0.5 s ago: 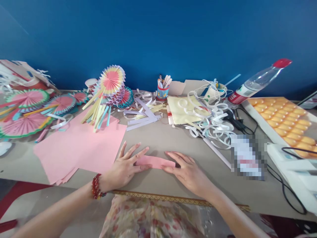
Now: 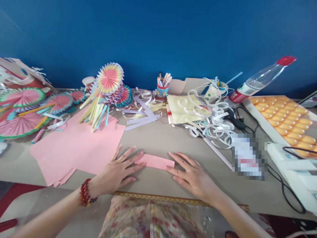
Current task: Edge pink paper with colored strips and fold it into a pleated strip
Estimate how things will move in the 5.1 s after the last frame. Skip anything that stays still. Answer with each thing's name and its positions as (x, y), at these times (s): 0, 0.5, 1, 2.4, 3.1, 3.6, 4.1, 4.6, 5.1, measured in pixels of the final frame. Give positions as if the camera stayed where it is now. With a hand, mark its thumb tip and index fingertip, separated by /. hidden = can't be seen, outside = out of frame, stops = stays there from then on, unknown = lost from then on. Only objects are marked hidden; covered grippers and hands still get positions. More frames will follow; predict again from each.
left hand: (135, 177)/(146, 165) (132, 174)/(142, 163) (129, 171)/(140, 163) (138, 159)/(138, 162) (134, 161)/(137, 164) (136, 161)/(136, 162) (135, 161)/(136, 163) (134, 162)/(137, 162) (131, 163)/(138, 162)
right hand: (176, 177)/(166, 168) (178, 173)/(168, 168) (176, 172)/(168, 168) (173, 165)/(172, 170) (175, 167)/(169, 170) (174, 168)/(168, 169) (173, 168)/(168, 169) (174, 169)/(168, 169) (176, 176)/(167, 170)

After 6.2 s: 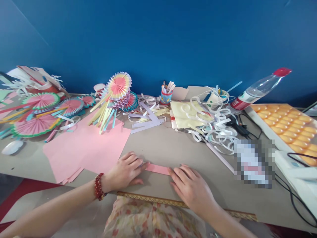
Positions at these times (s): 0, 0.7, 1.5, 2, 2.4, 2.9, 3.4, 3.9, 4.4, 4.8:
left hand: (143, 183)/(147, 165) (163, 211)/(166, 169) (152, 200)/(158, 169) (157, 194)/(162, 168) (154, 196)/(162, 170) (141, 172)/(149, 168) (143, 163)/(144, 166) (142, 163)/(142, 166) (143, 162)/(141, 165) (143, 162)/(141, 162)
right hand: (173, 179)/(168, 170) (172, 178)/(167, 174) (174, 179)/(168, 170) (176, 180)/(166, 173) (177, 175)/(169, 169) (176, 174)/(170, 176) (174, 170)/(172, 173) (176, 168)/(176, 173) (176, 168)/(177, 172) (176, 168)/(175, 169)

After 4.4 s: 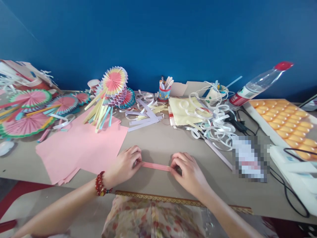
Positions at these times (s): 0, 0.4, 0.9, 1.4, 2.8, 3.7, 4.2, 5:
pleated pink paper with colored edges: (156, 167) (155, 166) (156, 167) (156, 166) (157, 167) (158, 168) (162, 160) (168, 154)
left hand: (141, 160)/(139, 164) (141, 160)/(139, 160) (141, 160)/(143, 149) (141, 165)/(158, 165) (139, 179)/(149, 163) (144, 166)/(147, 165) (155, 160)/(160, 151) (167, 155)/(165, 158)
right hand: (174, 166)/(175, 170) (175, 165)/(174, 167) (174, 165)/(171, 167) (172, 168)/(161, 168) (176, 178)/(166, 166) (174, 169)/(170, 167) (174, 161)/(172, 165) (175, 155)/(172, 159)

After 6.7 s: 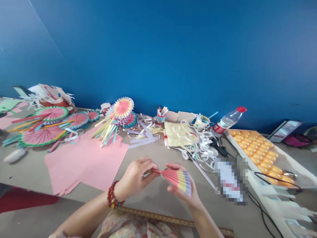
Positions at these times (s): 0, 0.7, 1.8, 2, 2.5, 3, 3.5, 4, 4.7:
pleated pink paper with colored edges: (166, 175) (172, 174) (168, 165) (164, 165) (164, 164) (160, 158) (163, 152) (162, 159) (158, 159)
left hand: (159, 171)/(157, 174) (161, 172)/(159, 175) (146, 163)/(145, 162) (144, 162)/(143, 161) (143, 161)/(143, 159) (144, 157)/(145, 151) (161, 157)/(161, 161) (160, 160)/(161, 154) (156, 160)/(163, 160)
right hand: (169, 183)/(169, 167) (175, 174)/(174, 181) (184, 169)/(181, 165) (185, 168)/(182, 167) (184, 166)/(181, 168) (177, 157)/(176, 162) (169, 153)/(166, 153) (165, 157)/(164, 154) (166, 157)/(162, 155)

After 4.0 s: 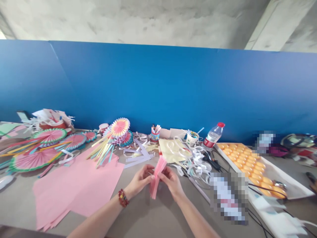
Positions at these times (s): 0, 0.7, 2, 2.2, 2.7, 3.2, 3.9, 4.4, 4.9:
left hand: (155, 176)/(156, 170) (151, 177)/(158, 177) (151, 171)/(150, 173) (148, 167)/(147, 170) (147, 169)/(147, 167) (146, 166)/(147, 165) (156, 177)/(157, 175) (156, 179)/(158, 178) (157, 180)/(158, 178)
right hand: (159, 173)/(159, 171) (161, 173)/(157, 172) (162, 172)/(159, 174) (165, 170)/(162, 172) (166, 169)/(164, 170) (168, 168)/(166, 167) (157, 176)/(156, 174) (156, 176)/(153, 175) (155, 176)/(152, 175)

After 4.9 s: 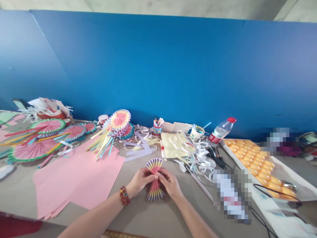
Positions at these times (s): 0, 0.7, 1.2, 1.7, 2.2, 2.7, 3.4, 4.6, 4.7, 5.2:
pleated pink paper with colored edges: (156, 178) (152, 176) (152, 171) (128, 147) (132, 147) (133, 140) (132, 144) stops
plain pink paper sheet: (98, 179) (98, 179) (98, 179) (98, 179) (98, 179) (98, 179) (124, 197) (151, 199) stops
left hand: (158, 177)/(159, 174) (155, 172)/(155, 172) (154, 168)/(154, 163) (131, 144)/(126, 136) (129, 155)/(130, 145) (130, 145)/(131, 137) (133, 231)/(142, 202) (139, 201)/(143, 179) (139, 200)/(143, 179) (139, 197)/(143, 178)
right hand: (157, 173)/(154, 171) (156, 175)/(157, 176) (158, 173)/(158, 176) (161, 171)/(160, 173) (158, 174)/(157, 175) (158, 174)/(157, 174) (157, 176)/(155, 178) (164, 197)/(160, 179) (165, 195)/(161, 179) (166, 193)/(162, 178)

